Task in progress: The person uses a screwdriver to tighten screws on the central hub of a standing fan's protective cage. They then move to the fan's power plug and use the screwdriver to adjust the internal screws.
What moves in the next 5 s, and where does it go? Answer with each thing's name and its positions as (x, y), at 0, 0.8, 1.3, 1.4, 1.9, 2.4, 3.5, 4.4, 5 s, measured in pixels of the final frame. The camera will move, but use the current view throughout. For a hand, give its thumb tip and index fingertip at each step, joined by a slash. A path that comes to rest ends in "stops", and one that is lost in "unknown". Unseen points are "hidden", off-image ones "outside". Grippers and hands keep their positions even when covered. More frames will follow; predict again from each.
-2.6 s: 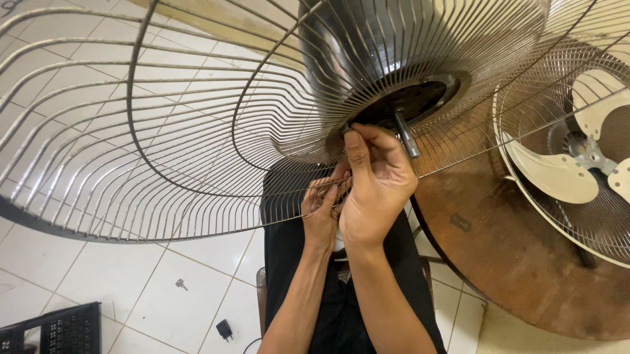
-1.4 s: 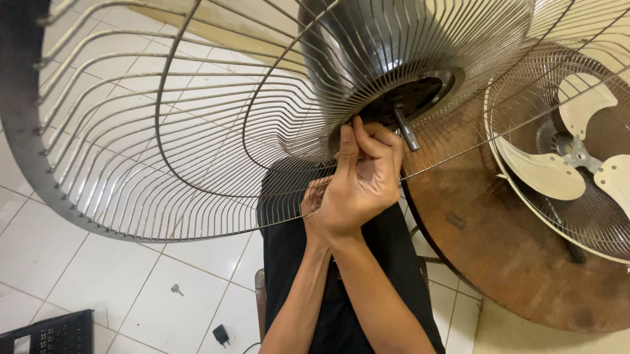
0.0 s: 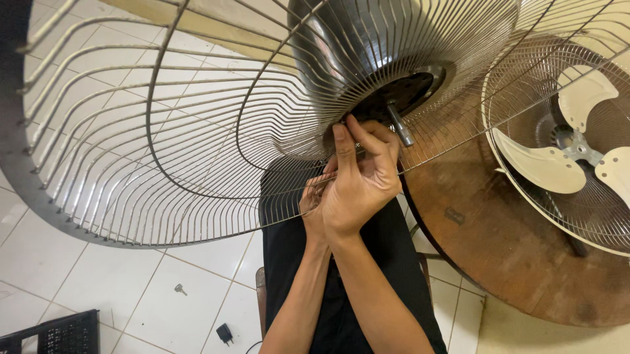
black-handled screwdriver: (568, 232) (568, 232) (568, 232) (568, 232) (556, 229) (521, 247) (386, 188) (386, 194) (396, 257)
right hand: (337, 130)/(346, 121) (331, 132)/(349, 125) (472, 215)/(484, 211) (498, 230)/(526, 224) (532, 239)/(568, 233) (525, 268)/(530, 257) (390, 213)/(397, 177) (383, 214)/(408, 198) (379, 222)/(411, 211)

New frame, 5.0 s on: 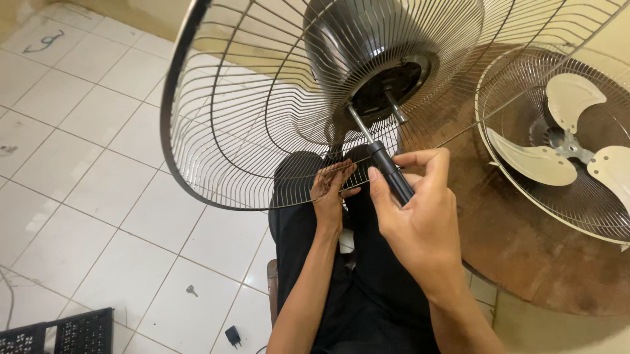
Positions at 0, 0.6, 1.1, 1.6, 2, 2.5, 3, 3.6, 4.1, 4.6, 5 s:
right hand: (375, 173)/(401, 166) (383, 172)/(392, 175) (378, 177)/(390, 180) (379, 179)/(402, 171) (380, 184)/(392, 181) (378, 188)/(392, 180) (375, 185)/(384, 180) (376, 183)/(378, 178) (382, 185)/(385, 182) (380, 190)/(388, 179) (385, 192)/(387, 188)

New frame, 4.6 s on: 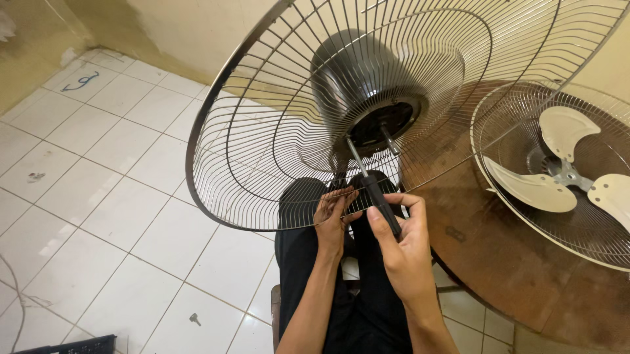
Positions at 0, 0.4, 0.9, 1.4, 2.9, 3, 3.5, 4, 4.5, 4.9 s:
right hand: (374, 211)/(383, 201) (379, 213)/(381, 210) (370, 214)/(381, 207) (376, 206)/(377, 214) (372, 201)/(390, 198) (373, 201)/(388, 202) (383, 198)/(380, 213) (369, 197)/(380, 202) (378, 197)/(386, 197) (368, 196)/(378, 200)

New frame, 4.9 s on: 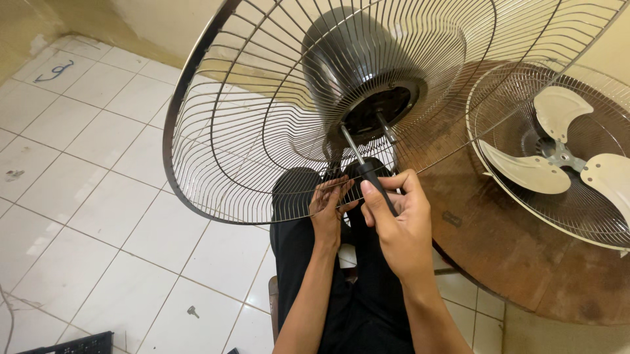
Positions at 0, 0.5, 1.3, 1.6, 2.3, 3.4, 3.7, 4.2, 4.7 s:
right hand: (367, 186)/(377, 189) (367, 190)/(376, 187) (363, 192)/(376, 186) (375, 186)/(371, 191) (368, 187)/(377, 185) (369, 189)/(378, 186) (371, 185)/(373, 191) (364, 186)/(378, 181) (380, 176)/(373, 186)

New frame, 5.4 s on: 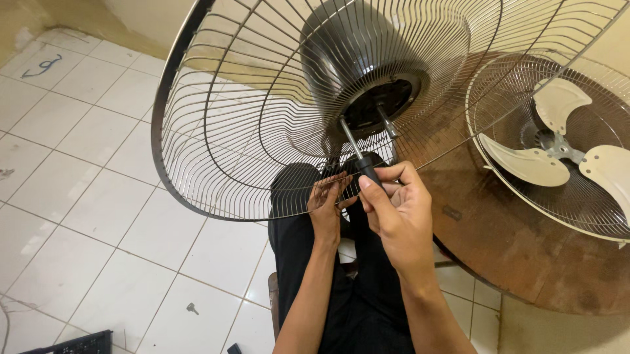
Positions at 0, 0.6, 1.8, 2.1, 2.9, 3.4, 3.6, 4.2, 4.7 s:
right hand: (365, 180)/(372, 181) (378, 180)/(383, 173) (369, 181)/(368, 180) (387, 177)/(370, 176) (389, 172)/(373, 178) (367, 177)/(367, 182) (386, 174)/(381, 182) (363, 177)/(363, 181) (357, 185)/(366, 177)

